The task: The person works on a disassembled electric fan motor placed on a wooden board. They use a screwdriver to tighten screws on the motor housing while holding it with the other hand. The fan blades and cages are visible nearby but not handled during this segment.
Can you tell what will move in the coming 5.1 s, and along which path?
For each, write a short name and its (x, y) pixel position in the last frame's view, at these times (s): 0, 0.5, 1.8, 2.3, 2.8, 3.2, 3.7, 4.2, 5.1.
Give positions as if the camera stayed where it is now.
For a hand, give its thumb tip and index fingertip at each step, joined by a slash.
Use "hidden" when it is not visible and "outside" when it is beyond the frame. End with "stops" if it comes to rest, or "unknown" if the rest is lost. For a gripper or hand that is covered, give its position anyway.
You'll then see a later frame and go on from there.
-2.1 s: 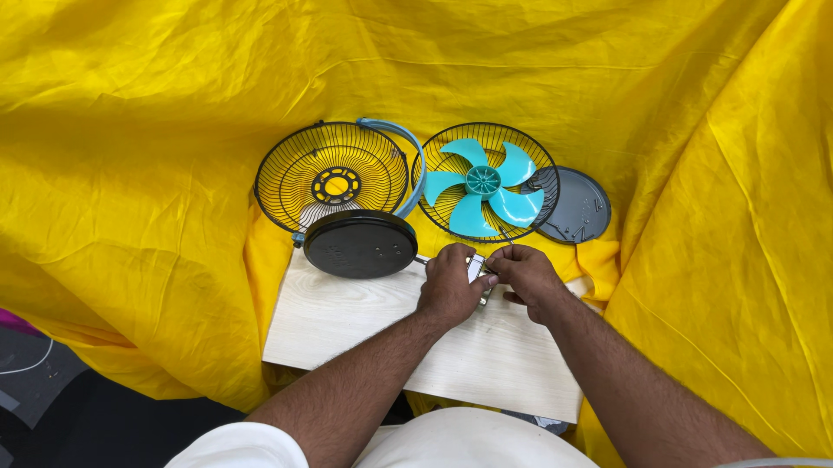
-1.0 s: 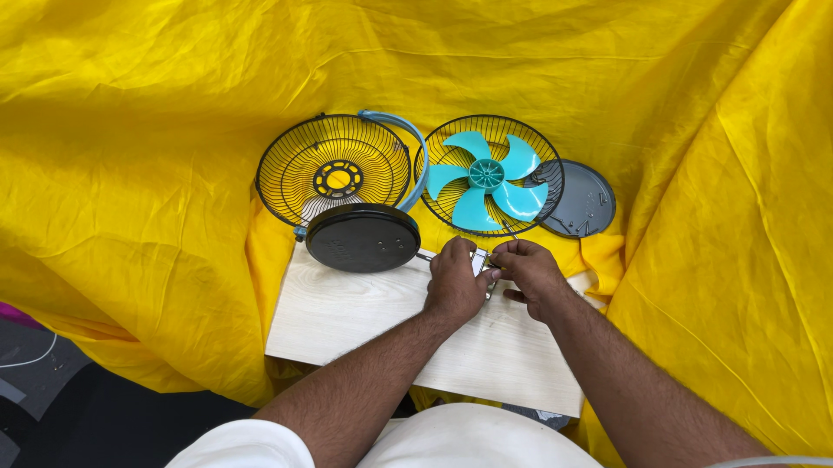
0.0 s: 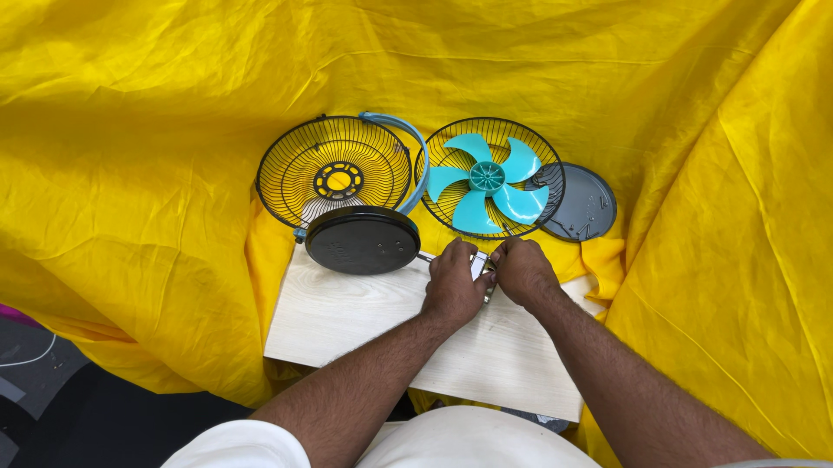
right hand: (494, 254)/(504, 256) (495, 256)/(502, 257) (493, 256)/(505, 259) (498, 261)/(498, 263) (494, 265)/(496, 262) (521, 260)/(521, 256) (492, 266)/(487, 250) (492, 269)/(490, 257) (497, 264)/(507, 267)

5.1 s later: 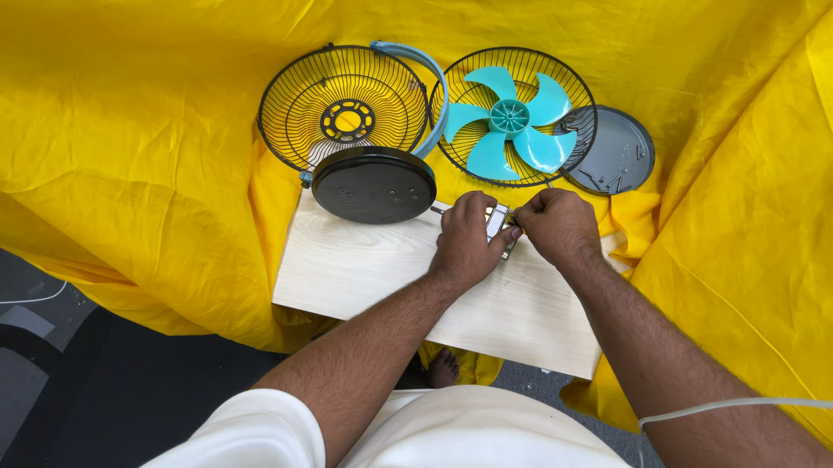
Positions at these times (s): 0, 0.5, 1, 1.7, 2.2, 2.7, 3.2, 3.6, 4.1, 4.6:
right hand: (519, 216)/(530, 220) (515, 210)/(524, 223) (518, 208)/(524, 217) (521, 211)/(524, 212) (521, 208)/(523, 209) (519, 207)/(524, 212) (521, 210)/(521, 213) (522, 214)/(524, 212) (520, 212)/(520, 200) (524, 211)/(528, 209)

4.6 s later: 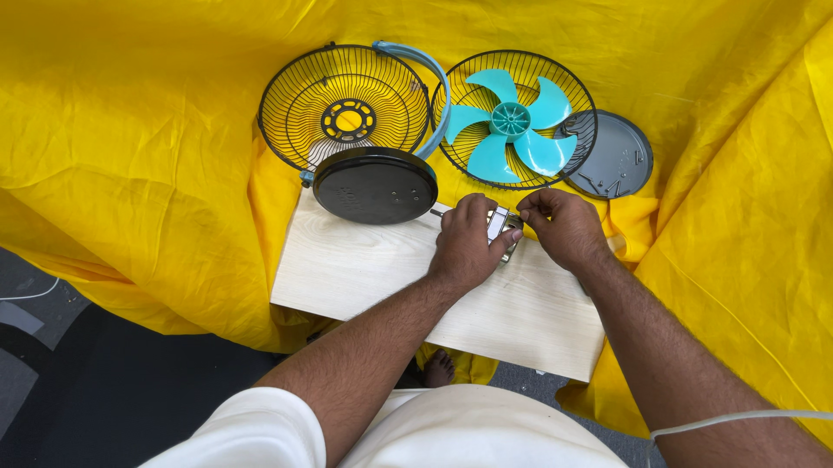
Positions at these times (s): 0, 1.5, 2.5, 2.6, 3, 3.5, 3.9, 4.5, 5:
right hand: (522, 214)/(525, 212) (521, 215)/(520, 214) (518, 208)/(524, 209) (519, 209)/(525, 210) (517, 217)/(522, 217) (517, 211)/(525, 210) (529, 204)/(522, 203) (542, 214)/(522, 211) (538, 217)/(521, 212)

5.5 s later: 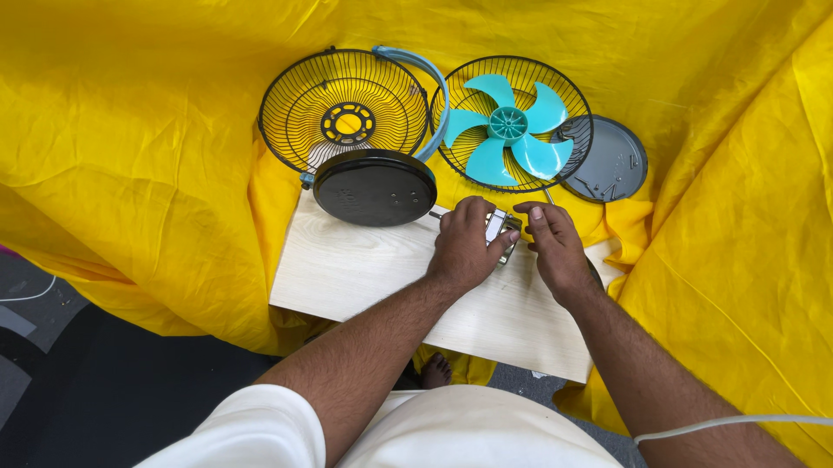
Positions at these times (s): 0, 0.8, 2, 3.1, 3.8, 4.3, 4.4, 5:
right hand: (536, 207)/(517, 213) (521, 216)/(517, 208) (516, 220)/(516, 214) stops

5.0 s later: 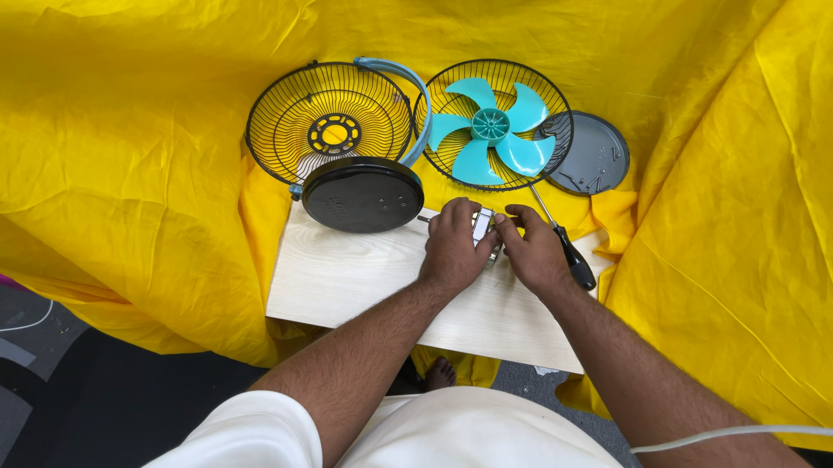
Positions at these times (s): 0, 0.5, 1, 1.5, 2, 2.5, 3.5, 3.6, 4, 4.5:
long thin metal screw: hidden hidden hidden hidden (573, 189) (567, 183) (500, 202) (501, 203) hidden hidden
left hand: (495, 238)/(474, 209) (493, 248)/(470, 214) (482, 267)/(469, 229) (477, 272)/(469, 230) (477, 276)/(469, 233) (477, 274)/(474, 235) (496, 207)/(493, 198) (497, 202)/(495, 198) (473, 197)/(468, 202) (478, 203)/(472, 201)
right hand: (499, 215)/(506, 214) (496, 229)/(498, 225) (486, 254)/(501, 225) (486, 258)/(503, 226) (583, 191)/(589, 188) (576, 187)/(581, 190) (512, 209)/(523, 195) (512, 210)/(522, 197) (514, 230)/(525, 217) (500, 242)/(513, 226)

